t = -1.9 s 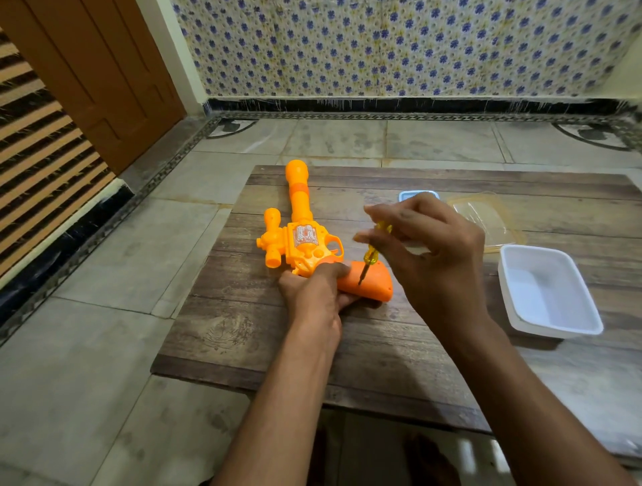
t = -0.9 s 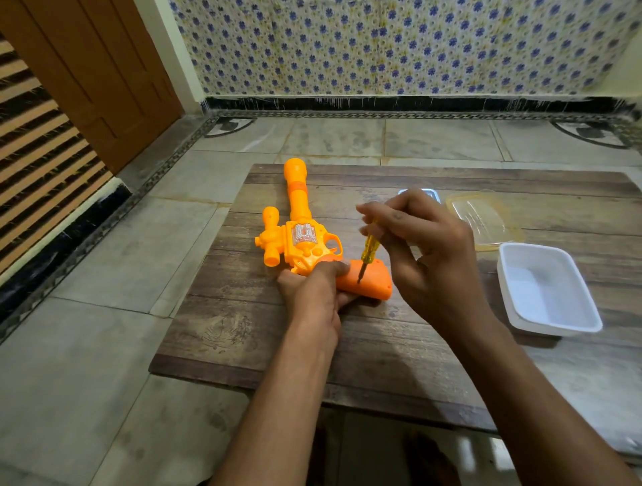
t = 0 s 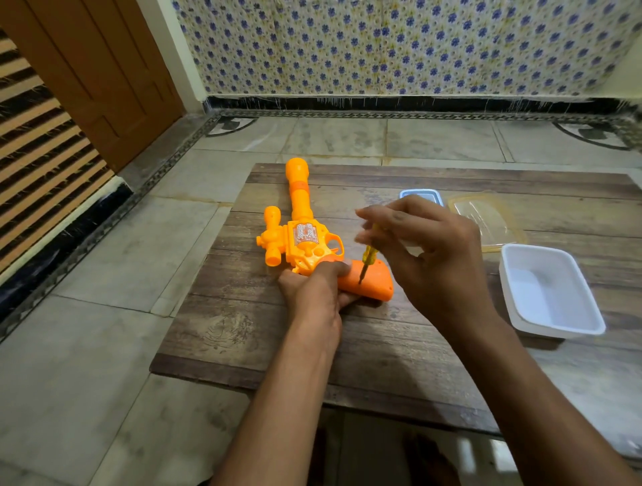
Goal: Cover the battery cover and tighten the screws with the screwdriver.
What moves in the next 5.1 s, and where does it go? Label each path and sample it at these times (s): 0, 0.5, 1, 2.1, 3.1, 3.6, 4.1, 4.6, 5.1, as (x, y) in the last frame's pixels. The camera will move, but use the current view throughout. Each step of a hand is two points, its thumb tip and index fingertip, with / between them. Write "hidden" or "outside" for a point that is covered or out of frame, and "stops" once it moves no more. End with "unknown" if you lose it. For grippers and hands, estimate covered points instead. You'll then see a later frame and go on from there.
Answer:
orange toy gun: (307, 236) (306, 236) (307, 237) (305, 234) (305, 234) (306, 234) (306, 234) (304, 235) (290, 240)
yellow screwdriver: (370, 253) (371, 253) (370, 249) (370, 257) (364, 252) (363, 252) (362, 252) (363, 237) (363, 226)
left hand: (350, 266)/(323, 252) (348, 265)/(321, 249) (349, 266)/(321, 252) (347, 264)/(319, 251) (344, 264)/(317, 253) (345, 264)/(319, 252) (345, 265)/(314, 252) (340, 259)/(308, 249) (324, 259)/(291, 260)
right hand: (368, 228)/(366, 211) (358, 234)/(362, 210) (358, 237)/(365, 217) (364, 244)/(360, 230) (355, 237)/(363, 211) (362, 232)/(363, 211) (351, 236)/(363, 219) (377, 224)/(376, 211) (354, 253)/(356, 241)

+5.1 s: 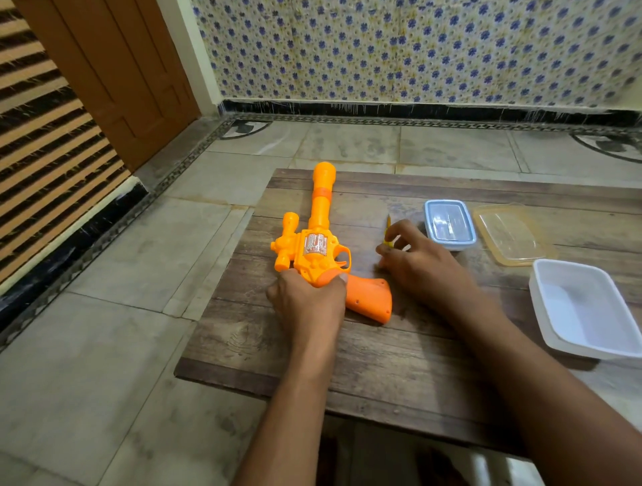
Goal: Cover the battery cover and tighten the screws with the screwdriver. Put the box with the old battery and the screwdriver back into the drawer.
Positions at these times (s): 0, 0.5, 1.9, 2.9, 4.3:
white plastic container: (586, 310) (586, 310) (595, 310) (529, 292) (541, 294)
translucent yellowish lid: (513, 235) (513, 235) outside (572, 276) (538, 280)
left hand: (353, 269)/(316, 268) (369, 259)/(357, 244) (549, 299)/(538, 282) (511, 288)/(492, 257) (511, 299)/(518, 257)
right hand: (379, 263)/(381, 251) (447, 247)/(441, 246) outside (534, 292)/(542, 269) (562, 308)/(560, 279)

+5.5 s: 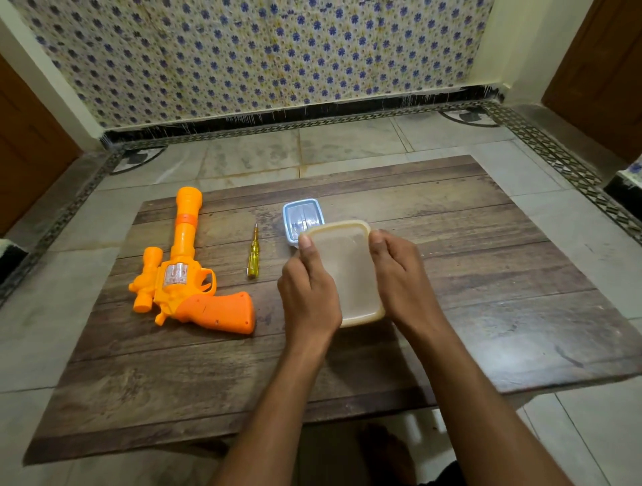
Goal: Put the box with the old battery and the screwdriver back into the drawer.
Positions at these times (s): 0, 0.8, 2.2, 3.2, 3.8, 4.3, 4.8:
white plastic container: (344, 278) (343, 280) (302, 274) (210, 96) hidden hidden hidden
translucent yellowish lid: (343, 273) (343, 275) (302, 270) (209, 91) hidden hidden hidden
small blue battery box: (303, 220) (303, 220) (303, 220) (288, 45) hidden hidden hidden
left hand: (301, 233)/(332, 260) (293, 236)/(313, 266) (284, 242)/(296, 255) (178, 40)/(194, 55) unknown
right hand: (373, 231)/(352, 247) (365, 233)/(356, 258) (338, 220)/(330, 253) (313, 43)/(314, 48) unknown

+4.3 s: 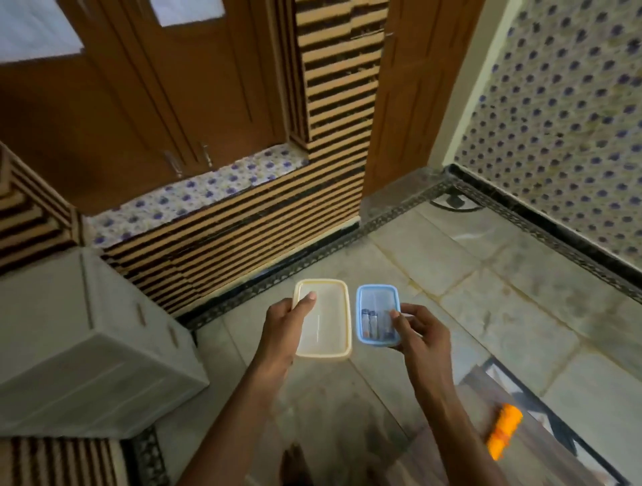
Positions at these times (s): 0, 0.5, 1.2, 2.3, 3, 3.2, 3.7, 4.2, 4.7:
yellow screwdriver: hidden hidden hidden outside (16, 344) stops
white plastic container: (323, 320) (172, 242) (24, 276) (22, 309) stops
translucent yellowish lid: (323, 318) (171, 240) (21, 276) (18, 310) stops
small blue battery box: (378, 315) (222, 219) (66, 228) (26, 284) stops
ribbed drawer flap with orange handle: (135, 321) (135, 321) (135, 321) (135, 321) (135, 321) (135, 321) (135, 321) (139, 303) (132, 276)
left hand: (312, 293)/(312, 301) (150, 222)/(160, 232) outside/(11, 291) (5, 344)/(4, 350) (23, 334)/(17, 343) (61, 312)/(52, 321) (97, 311)/(80, 320) (94, 310)/(80, 321) (98, 310)/(86, 312)
right hand: (396, 311)/(388, 309) (232, 213)/(233, 216) (67, 214)/(69, 220) (25, 266)/(31, 269) (57, 260)/(50, 259) (81, 254)/(81, 255) (144, 299)/(135, 303) (179, 288)/(162, 293) (149, 256)/(148, 264)

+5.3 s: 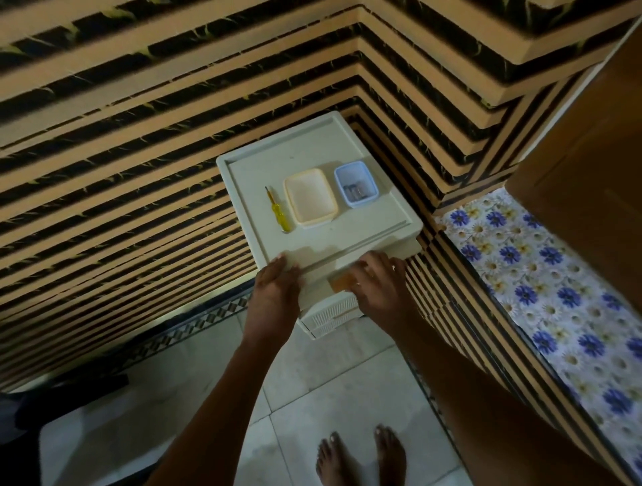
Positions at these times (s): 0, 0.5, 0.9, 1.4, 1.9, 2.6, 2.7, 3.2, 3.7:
white plastic container: (311, 199) (317, 194) (323, 203) (377, 311) (344, 294) (340, 283) (340, 282) (342, 278) hidden
translucent yellowish lid: (311, 196) (317, 191) (323, 201) (377, 309) (344, 292) (340, 281) (340, 281) (342, 277) hidden
small blue battery box: (356, 184) (355, 183) (373, 198) (419, 299) (380, 279) (371, 269) (371, 267) (375, 267) hidden
left hand: (298, 285)/(298, 272) (306, 204)/(294, 185) (307, 203)/(290, 195) (362, 318)/(355, 308) (333, 300)/(326, 296) (331, 293)/(329, 290) unknown
right hand: (352, 279)/(358, 275) (367, 180)/(372, 181) (393, 205)/(393, 197) (444, 310)/(441, 302) (397, 290)/(391, 286) (371, 277)/(383, 274) (370, 270)/(381, 269) (381, 280)/(384, 279) (392, 248)/(395, 242)

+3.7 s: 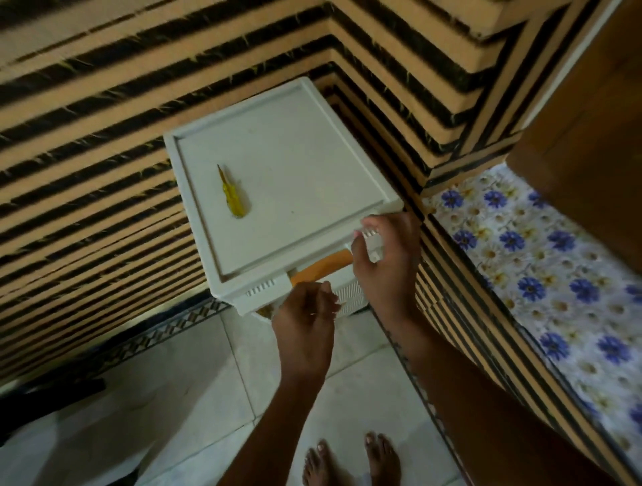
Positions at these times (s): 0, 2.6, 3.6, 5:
ribbed drawer flap with orange handle: (315, 267) (317, 270) (354, 322) (318, 278)
left hand: (321, 284)/(330, 291) (303, 309)/(299, 303) (267, 286)/(267, 249) (262, 301)/(249, 257)
right hand: (363, 233)/(366, 225) (342, 271)/(338, 259) (399, 411)/(387, 389) (315, 313)/(336, 285)

